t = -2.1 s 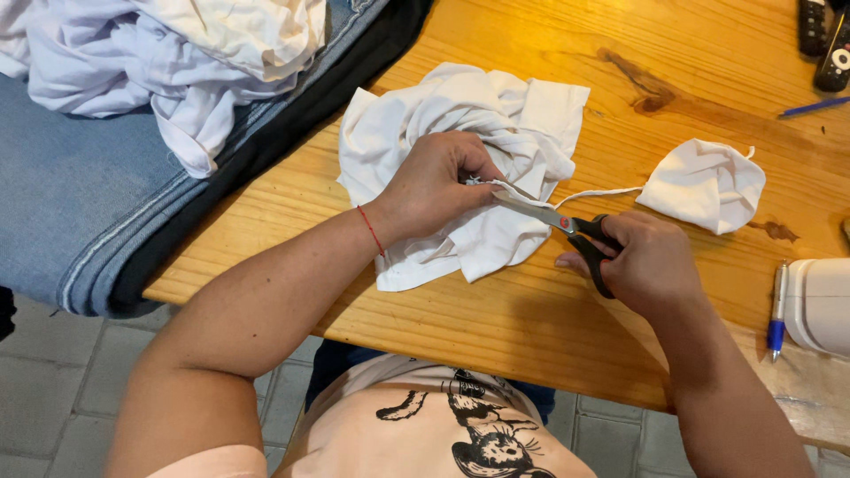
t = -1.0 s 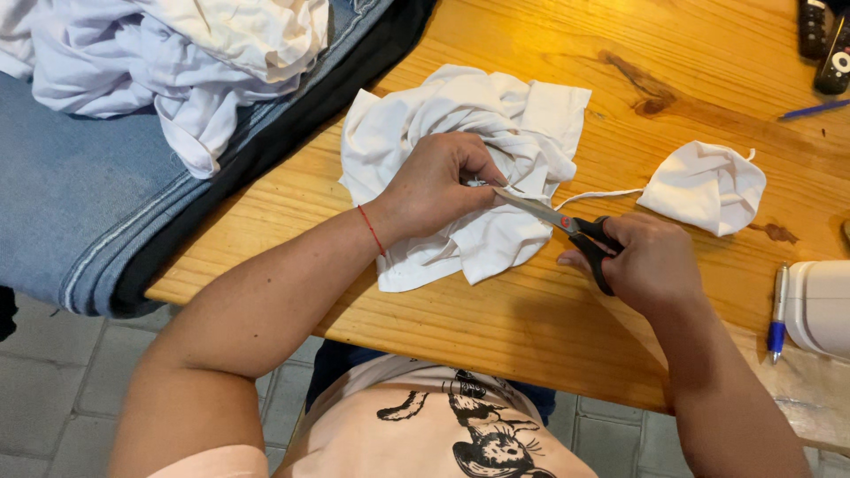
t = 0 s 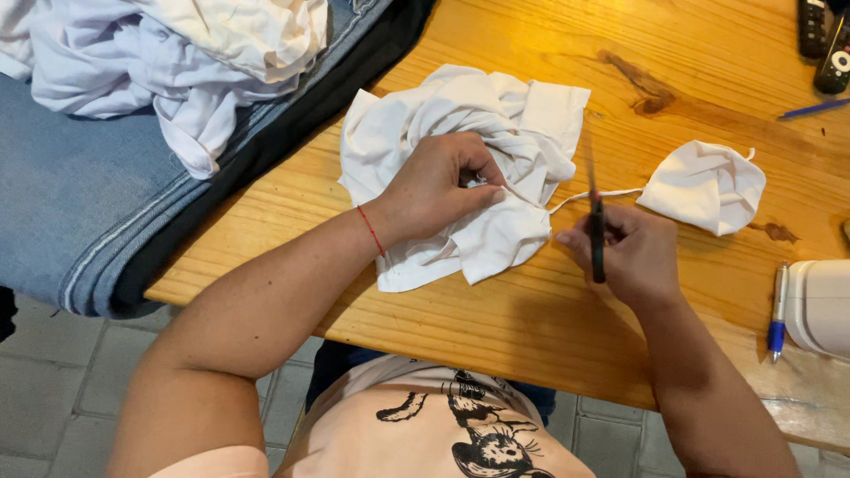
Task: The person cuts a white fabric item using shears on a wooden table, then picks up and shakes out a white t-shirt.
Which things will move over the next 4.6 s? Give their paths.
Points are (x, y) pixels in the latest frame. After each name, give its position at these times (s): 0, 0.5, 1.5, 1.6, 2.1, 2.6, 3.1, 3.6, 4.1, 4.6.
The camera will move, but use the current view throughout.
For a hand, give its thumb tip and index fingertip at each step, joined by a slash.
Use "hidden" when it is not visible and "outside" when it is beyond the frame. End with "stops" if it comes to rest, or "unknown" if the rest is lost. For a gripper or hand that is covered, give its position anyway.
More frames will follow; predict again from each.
black and red handled scissors: (595, 210) (560, 179) (592, 148) (636, 117) (661, 89) (583, 107) (580, 112) (661, 123) stops
plain off-white fabric garment: (466, 166) (479, 174) (566, 197) (607, 153) (679, 115) (722, 85) stops
white t-shirt with red cherry print: (252, 31) (252, 31) (252, 31) (252, 31) (366, 25) (367, 56) (419, 89) (490, 97) (459, 92) (456, 90)
pale lavender garment: (142, 69) (142, 69) (142, 69) (142, 69) (142, 69) (239, 154) (313, 191) (284, 162) stops
left hand: (500, 194)/(499, 187) (480, 202)/(484, 205) (515, 160)/(543, 142) (475, 173)/(497, 114) (353, 26)/(358, 30) outside/(600, 4) (312, 81)/(309, 60) (491, 118)/(497, 77) (556, 151)/(551, 147) (550, 133)/(552, 135)
right hand: (561, 237)/(577, 239) (522, 217)/(534, 205) (566, 189)/(581, 161) (605, 162)/(633, 143) (636, 154)/(690, 122) (594, 144)/(616, 116) (586, 146)/(609, 119) (553, 135)/(558, 128) (568, 134)/(579, 139) (558, 144)/(571, 146)

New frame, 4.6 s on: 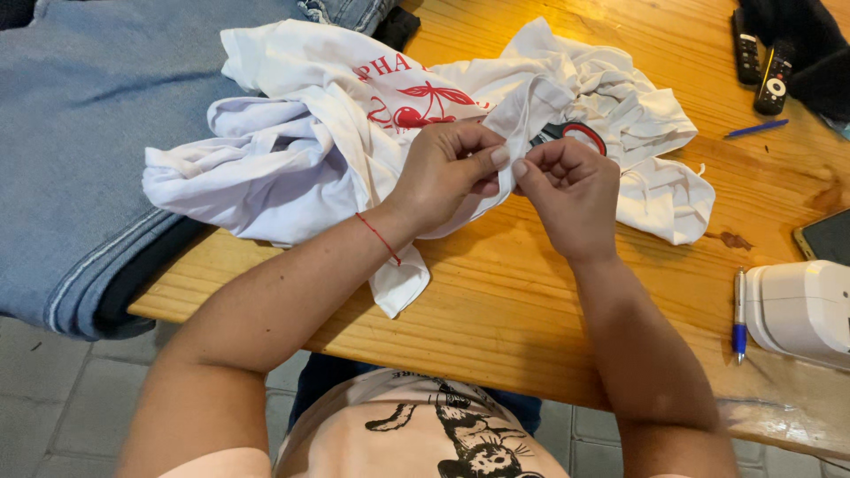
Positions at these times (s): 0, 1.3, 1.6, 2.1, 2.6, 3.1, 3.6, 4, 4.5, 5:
white t-shirt with red cherry print: (412, 113) (457, 171) (471, 177) (472, 184) (488, 182) (481, 149) (485, 167) (505, 189) (493, 190) (462, 212)
left hand: (509, 152)/(512, 154) (479, 143)/(485, 128) (460, 163)/(468, 144) (481, 179)/(478, 158) (483, 141)/(493, 125) (457, 91)/(464, 45) (486, 102)/(501, 56) (501, 187)/(511, 157) (468, 120)/(475, 145) (475, 127)/(493, 171)
right hand: (516, 163)/(529, 164) (521, 211)/(520, 176) (550, 154)/(546, 113) (548, 137)/(548, 109) (547, 140)/(544, 121) (577, 161)/(559, 107) (530, 190)/(527, 141) (567, 132)/(550, 95) (553, 158)/(549, 121) (513, 158)/(517, 142)

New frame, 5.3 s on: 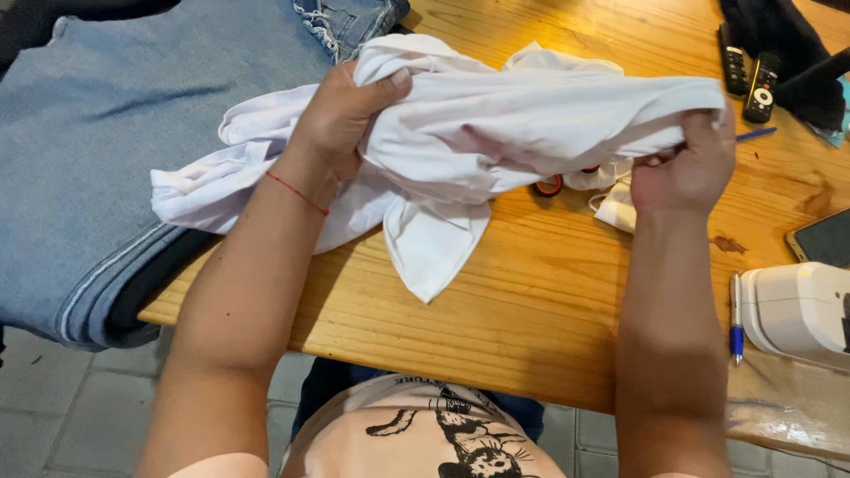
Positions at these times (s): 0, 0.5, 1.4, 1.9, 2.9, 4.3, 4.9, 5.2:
white t-shirt with red cherry print: (491, 139) (468, 141) (517, 183) (525, 182) (494, 185) (501, 156) (464, 154) (489, 165)
left hand: (415, 84)/(427, 65) (401, 73)/(394, 36) (481, 150)/(501, 134) (443, 88)/(443, 63) (453, 99)/(458, 115) (512, 41)/(493, 75) (498, 238)/(497, 191) (449, 188)/(436, 163)
right hand: (684, 104)/(700, 100) (668, 137)/(666, 100) (557, 175)/(530, 157) (602, 127)/(590, 99) (504, 158)/(504, 157) (470, 218)/(484, 192) (503, 185)/(519, 141) (562, 163)/(556, 152)

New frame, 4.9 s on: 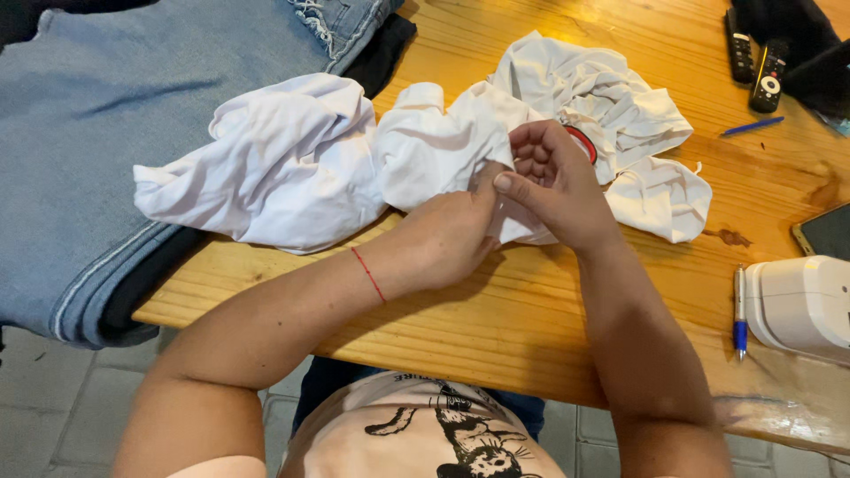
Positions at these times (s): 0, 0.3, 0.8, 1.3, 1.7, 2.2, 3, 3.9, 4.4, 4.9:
black and red handled scissors: (574, 135) hidden hidden hidden (557, 125) (564, 124) (679, 44) (522, 147) (598, 118) (559, 130)
white t-shirt with red cherry print: (458, 149) (485, 160) (470, 159) (480, 162) (479, 159) (484, 164) (499, 168) (486, 172) (498, 177) (487, 171)
left hand: (494, 236)/(493, 186) (443, 184)/(429, 158) (479, 206)/(442, 214) (461, 172)/(459, 166) (474, 182)/(471, 154) (439, 160)/(429, 104) (449, 186)/(490, 150) (481, 186)/(514, 140) (473, 153)/(495, 106) (456, 146)/(466, 150)
right hand: (499, 180)/(515, 134) (559, 157)/(554, 146) (532, 144)/(524, 134) (564, 128)/(552, 126) (557, 155)/(568, 156) (608, 157)/(606, 160) (633, 123)/(640, 88) (487, 185)/(504, 165) (522, 184)/(543, 173) (504, 193)/(517, 176)

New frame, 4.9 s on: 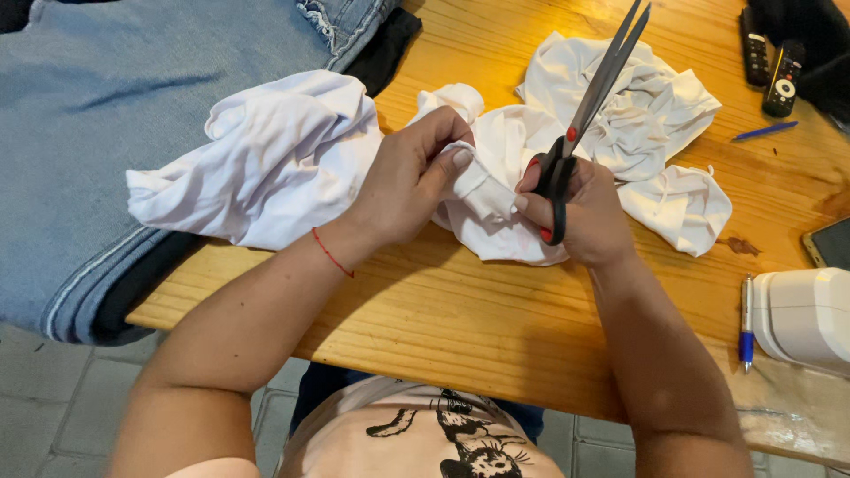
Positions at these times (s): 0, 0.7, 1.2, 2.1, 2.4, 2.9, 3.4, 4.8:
black and red handled scissors: (571, 135) (568, 141) (559, 142) (539, 181) (537, 203) (535, 205) (549, 204) (532, 197)
left hand: (463, 150)/(474, 154) (478, 161)/(479, 175) (483, 176)/(485, 177) (484, 199)/(482, 186) (487, 191)/(481, 188) (482, 193)/(488, 184) (473, 181)/(468, 181) (494, 185)/(492, 181)
right hand: (511, 198)/(524, 181) (508, 195)/(523, 182) (503, 198)/(518, 185) (536, 243)/(564, 204) (541, 271)/(586, 235) (536, 260)/(592, 237) (553, 247)/(609, 240) (529, 238)/(571, 226)

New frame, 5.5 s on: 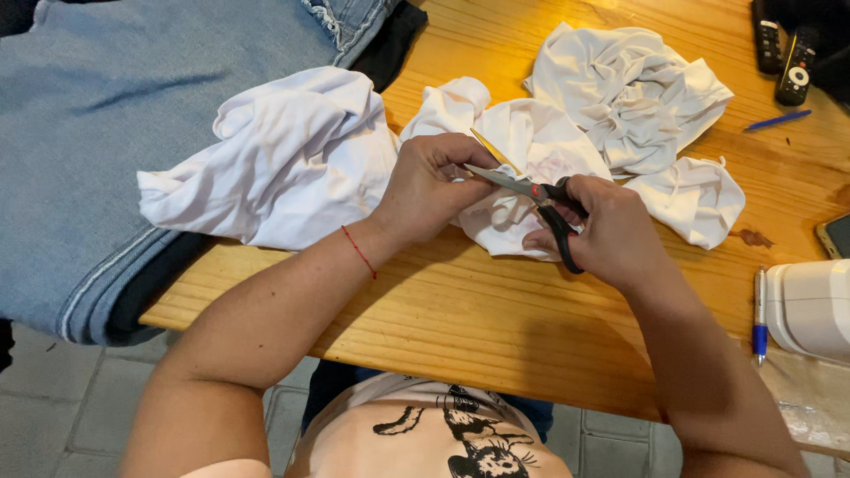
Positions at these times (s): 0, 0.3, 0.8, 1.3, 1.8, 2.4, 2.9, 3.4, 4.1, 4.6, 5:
black and red handled scissors: (535, 191) (548, 183) (582, 136) (571, 165) (587, 172) (582, 173) (635, 160) (608, 160) (597, 167) (576, 162) (596, 160)
white t-shirt with red cherry print: (510, 165) (507, 165) (501, 167) (504, 165) (506, 166) (507, 165) (506, 167) (502, 168) (497, 172) stops
left hand: (498, 182)/(503, 172) (494, 175)/(497, 168) (490, 223)/(485, 220) (481, 218)/(484, 208) (480, 195)/(497, 186) (497, 193)/(502, 195) (509, 195)/(510, 198) (475, 193)/(482, 187) (500, 195)/(502, 192) (498, 190)/(497, 187) (475, 196)/(473, 188)
right hand: (527, 240)/(563, 216) (531, 228)/(558, 220) (517, 206)/(530, 194) (510, 245)/(523, 210) (516, 235)/(532, 211) (515, 234)/(534, 215) (531, 207)/(554, 190) (530, 207)/(550, 193) (523, 208)/(543, 195) (511, 217)/(527, 201) (526, 219)/(542, 206)

